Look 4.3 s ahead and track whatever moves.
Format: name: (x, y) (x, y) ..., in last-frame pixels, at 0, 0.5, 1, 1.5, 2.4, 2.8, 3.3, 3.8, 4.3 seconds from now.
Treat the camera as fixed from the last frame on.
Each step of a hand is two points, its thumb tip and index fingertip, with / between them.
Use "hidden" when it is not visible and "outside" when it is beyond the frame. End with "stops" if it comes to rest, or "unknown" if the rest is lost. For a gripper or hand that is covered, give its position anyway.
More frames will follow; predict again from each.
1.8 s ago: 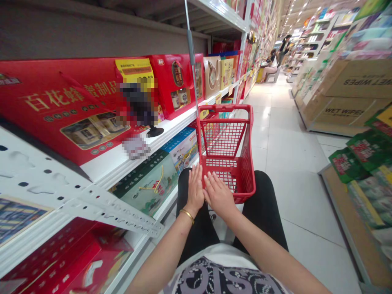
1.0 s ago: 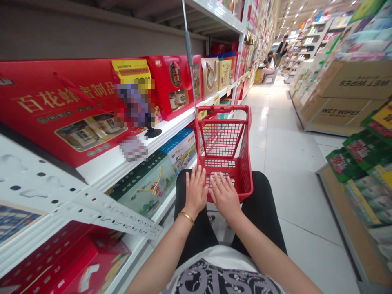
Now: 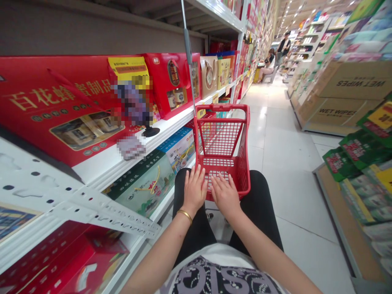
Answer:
left hand: (206, 181)/(207, 168) (205, 181)/(206, 168) (203, 183)/(206, 167) (203, 182)/(205, 167) (205, 180)/(205, 166) (210, 182)/(213, 170) (213, 182)/(217, 178) (213, 181)/(219, 181) (213, 182)/(218, 175)
right hand: (214, 186)/(212, 177) (211, 185)/(210, 177) (223, 184)/(221, 176) (231, 184)/(229, 175) (223, 187)/(221, 177) (219, 184)/(217, 173) (227, 184)/(224, 174) stops

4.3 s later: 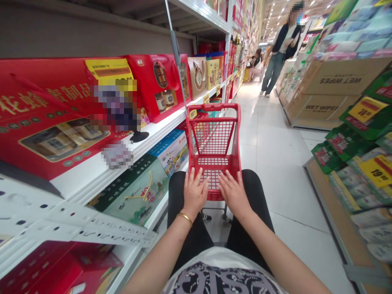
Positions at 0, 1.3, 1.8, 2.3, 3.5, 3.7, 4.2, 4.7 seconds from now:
small red shopping cart: (213, 153) (219, 155) (222, 157) (223, 158) (222, 158) (218, 158) (218, 159) (227, 164)
left hand: (206, 185)/(211, 178) (202, 189)/(208, 190) (203, 190)/(209, 191) (210, 188)/(211, 175) (205, 192)/(205, 176) (209, 194)/(207, 177) (210, 198)/(208, 181) (196, 196)/(199, 180)
right hand: (223, 186)/(218, 176) (236, 196)/(228, 186) (241, 184)/(230, 172) (219, 201)/(214, 187) (216, 204)/(208, 191) (224, 189)/(213, 180) (215, 192)/(208, 186) (204, 205)/(200, 200)

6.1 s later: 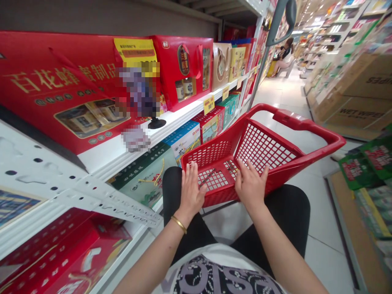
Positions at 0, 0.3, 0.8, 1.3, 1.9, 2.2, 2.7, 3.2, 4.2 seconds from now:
small red shopping cart: (248, 159) (249, 159) (249, 160) (244, 163) (244, 164) (243, 167) (250, 159) stops
right hand: (238, 173)/(235, 161) (207, 185)/(202, 172) (203, 185)/(202, 172) (211, 183)/(207, 174) (207, 186)/(203, 182) (207, 187)/(203, 182) (210, 181)/(206, 172) (231, 174)/(227, 166) (247, 171)/(244, 164)

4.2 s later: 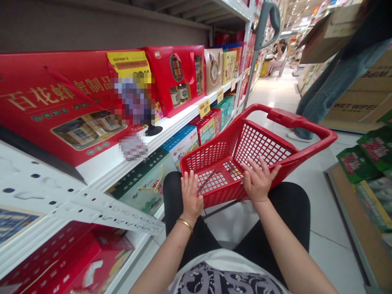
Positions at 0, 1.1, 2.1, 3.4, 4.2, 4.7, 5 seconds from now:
small red shopping cart: (245, 159) (245, 160) (248, 161) (246, 159) (245, 157) (249, 167) (253, 171)
right hand: (245, 172)/(242, 165) (235, 175)/(232, 168) (210, 191)/(206, 184) (216, 188)/(210, 178) (221, 178)/(216, 169) (207, 187)/(203, 181) (222, 196)/(216, 191)

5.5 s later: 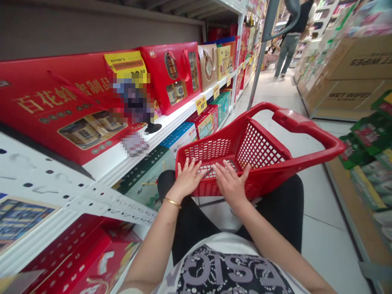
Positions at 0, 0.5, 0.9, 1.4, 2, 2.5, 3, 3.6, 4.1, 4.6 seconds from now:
small red shopping cart: (246, 158) (247, 157) (247, 156) (247, 158) (241, 154) (247, 153) (243, 157) (239, 152) (240, 154) (241, 154)
left hand: (203, 171)/(201, 161) (207, 176)/(204, 168) (207, 174)/(201, 164) (205, 171)/(201, 163) (212, 175)/(207, 166) (216, 174)/(214, 167) (215, 182)/(210, 169) (204, 170)/(199, 160) (206, 170)/(199, 159) (206, 171)/(200, 157)
right hand: (220, 177)/(215, 168) (216, 182)/(209, 178) (237, 174)/(231, 165) (234, 178)/(229, 174) (246, 166)/(241, 164) (253, 166)/(249, 166) (252, 168)/(248, 168) (214, 176)/(206, 168) (227, 169)/(222, 161) (217, 174)/(213, 166)

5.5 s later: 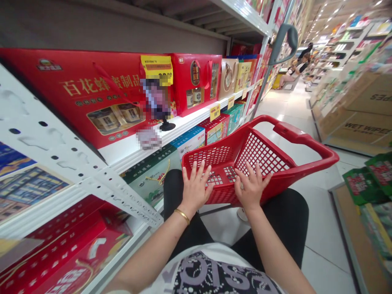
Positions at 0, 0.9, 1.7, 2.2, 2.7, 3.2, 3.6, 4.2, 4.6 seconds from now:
left hand: (212, 183)/(211, 167) (210, 182)/(209, 167) (208, 180)/(209, 166) (225, 180)/(224, 165) (225, 180)/(223, 164) (225, 180)/(224, 165) (226, 181)/(224, 165) (226, 180)/(224, 164) (224, 185)/(216, 163)
right hand: (236, 178)/(234, 171) (219, 184)/(216, 174) (246, 177)/(251, 164) (240, 177)/(257, 164) (238, 177)/(236, 166) (251, 174)/(254, 161) (275, 170)/(278, 158) (253, 173)/(251, 163) (243, 178)/(241, 168)

